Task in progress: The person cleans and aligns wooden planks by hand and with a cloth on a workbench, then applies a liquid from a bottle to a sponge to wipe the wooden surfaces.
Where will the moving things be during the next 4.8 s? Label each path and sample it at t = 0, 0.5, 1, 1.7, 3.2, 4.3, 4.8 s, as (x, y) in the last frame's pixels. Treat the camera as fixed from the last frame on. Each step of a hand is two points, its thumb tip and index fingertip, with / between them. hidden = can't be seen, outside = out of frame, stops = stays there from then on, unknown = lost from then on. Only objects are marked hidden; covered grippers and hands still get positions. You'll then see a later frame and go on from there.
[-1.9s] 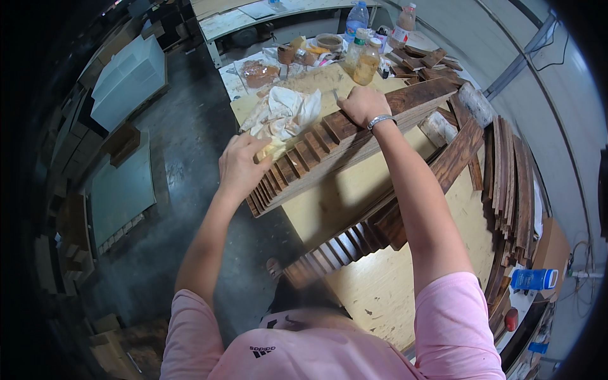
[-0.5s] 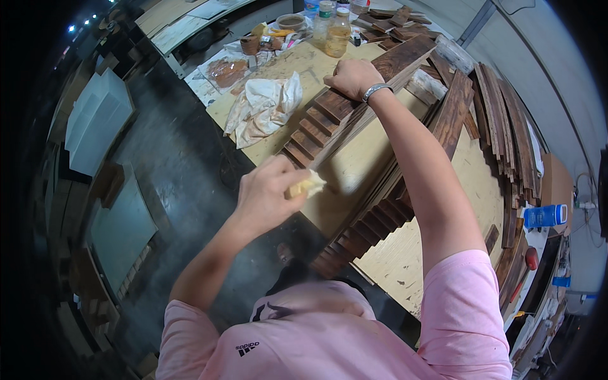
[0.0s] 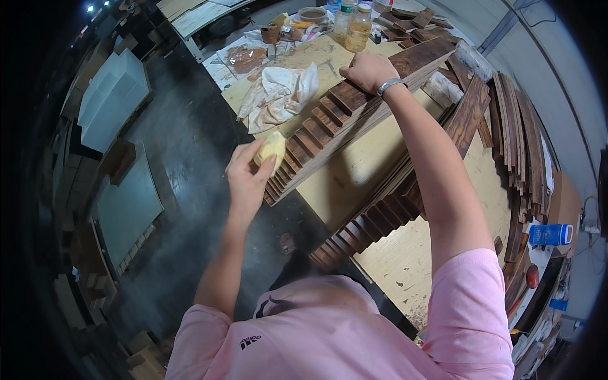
yellow sponge: (273, 150) (280, 150) (298, 197) (292, 199) (264, 179) (269, 200) (275, 222)
left hand: (278, 170)/(273, 150) (279, 165)/(271, 148) (290, 196)/(283, 176) (290, 210)/(284, 192) (256, 185)/(256, 170) (266, 213)/(265, 194) (270, 227)/(268, 209)
right hand: (343, 72)/(357, 73) (332, 74)/(358, 82) (340, 76)/(360, 82) (348, 77)/(366, 83) stops

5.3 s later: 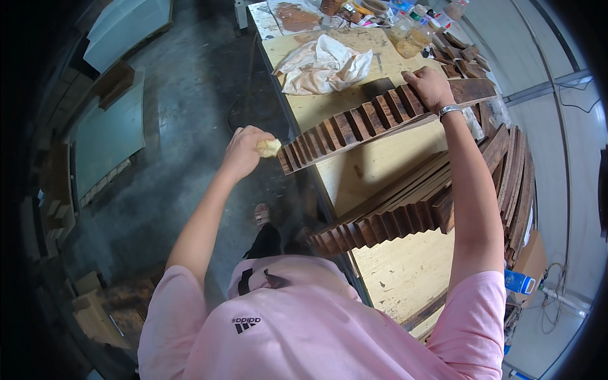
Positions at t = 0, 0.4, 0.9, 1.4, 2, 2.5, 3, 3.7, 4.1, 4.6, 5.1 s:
yellow sponge: (269, 147) (275, 140) (312, 129) (339, 116) (354, 107) (374, 81) (397, 79) (312, 37) (288, 29) stops
stained white cloth: (323, 66) (323, 66) (323, 66) (323, 66) (323, 66) (323, 66) (323, 66) (323, 66) (331, 69) (284, 145) (290, 163)
staggered stack of dark wooden planks: (390, 113) (391, 115) (396, 130) (398, 128) (400, 124) (402, 122) (406, 120) (402, 120) (399, 118) (392, 112) (392, 111)
left hand: (256, 149)/(269, 137) (266, 144)/(276, 132) (298, 127)/(316, 113) (322, 114)/(341, 102) (342, 105)/(359, 96) (367, 86)/(377, 75) (390, 81)/(397, 67) (308, 40)/(305, 21) (313, 68)/(328, 60) (288, 146)/(294, 149) (285, 173)/(298, 174)
right hand: (403, 74)/(414, 87) (405, 77)/(415, 88) (411, 83)/(419, 98) (410, 85)/(420, 101) (406, 86)/(417, 103) (406, 87)/(416, 101) (418, 82)/(415, 76) (416, 87)/(413, 87) (410, 80)/(414, 94) (406, 81)/(412, 91) (407, 77)/(411, 85)

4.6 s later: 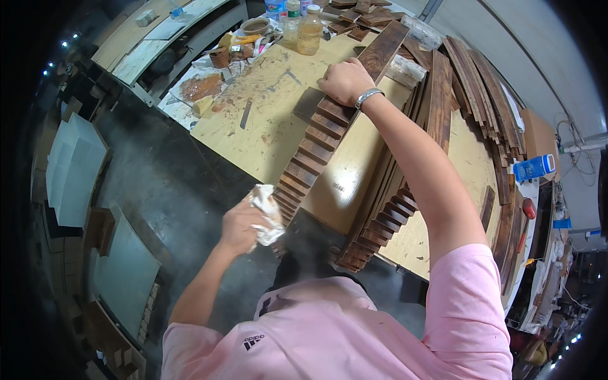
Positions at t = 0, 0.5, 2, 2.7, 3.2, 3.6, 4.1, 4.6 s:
stained white cloth: (266, 215) (282, 223) (311, 173) (307, 170) (286, 165) (301, 168) (282, 180) (299, 192)
left hand: (270, 214)/(276, 213) (283, 231)/(294, 226) (310, 166)/(296, 149) (303, 167)/(292, 153) (277, 159)/(263, 152) (290, 162)/(291, 149) (290, 174)/(297, 157) (305, 191)/(317, 175)
right hand: (325, 85)/(337, 87) (323, 82)/(332, 83) (320, 82)/(324, 83) (324, 85)/(325, 85) (316, 82)/(317, 84) (314, 82)/(314, 82) (315, 83)/(312, 80) (316, 84)/(316, 83)

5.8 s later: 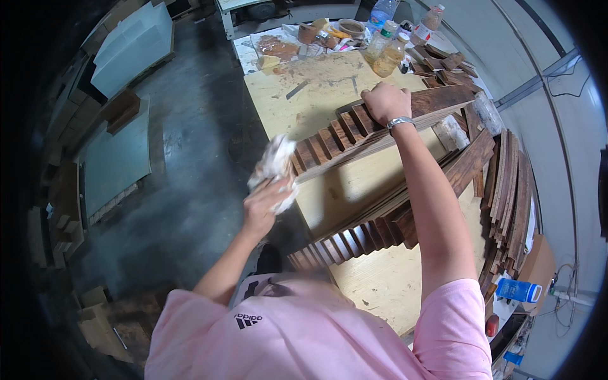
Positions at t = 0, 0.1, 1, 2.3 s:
stained white cloth: (274, 171) (258, 189) (272, 175) (250, 200)
left hand: (277, 197)/(287, 187) (264, 206)/(271, 200) (293, 163)/(287, 146) (250, 213)/(249, 198)

